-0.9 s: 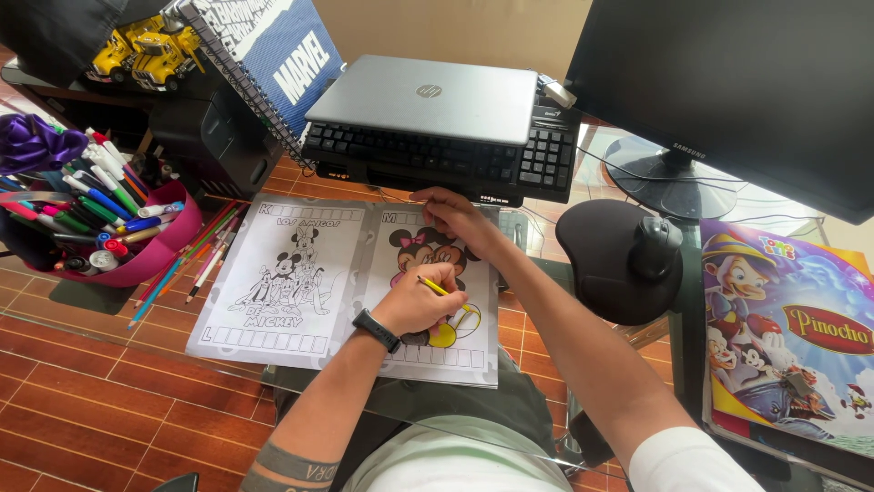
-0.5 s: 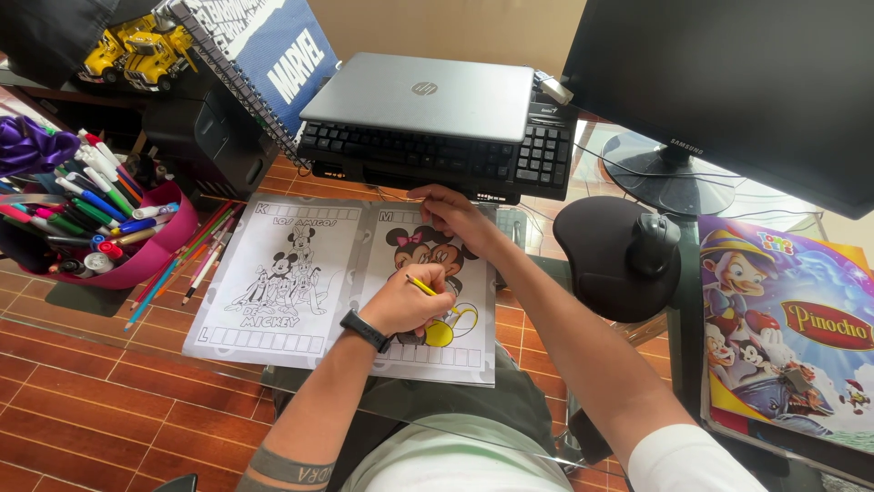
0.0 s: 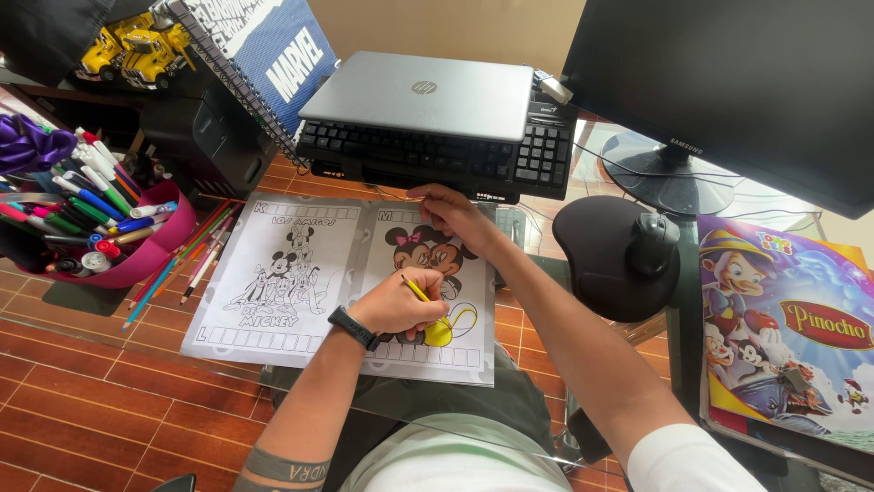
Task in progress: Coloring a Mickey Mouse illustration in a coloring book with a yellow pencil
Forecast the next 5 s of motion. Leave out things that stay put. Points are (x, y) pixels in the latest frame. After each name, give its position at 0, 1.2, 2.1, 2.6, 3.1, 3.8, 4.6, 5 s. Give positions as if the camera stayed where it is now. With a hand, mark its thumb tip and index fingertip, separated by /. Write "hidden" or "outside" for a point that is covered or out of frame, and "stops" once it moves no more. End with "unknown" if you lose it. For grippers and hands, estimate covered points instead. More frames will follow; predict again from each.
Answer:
yellow pencil: (418, 291) (439, 291) (420, 292) (427, 295) (449, 299) (429, 296) (447, 300) (430, 297)
left hand: (441, 311)/(440, 312) (468, 308)/(464, 307) (448, 312)/(445, 313) (453, 314)/(450, 316) (474, 314)/(472, 314) (453, 315)/(451, 314) (474, 314)/(469, 314) (454, 314)/(449, 314)

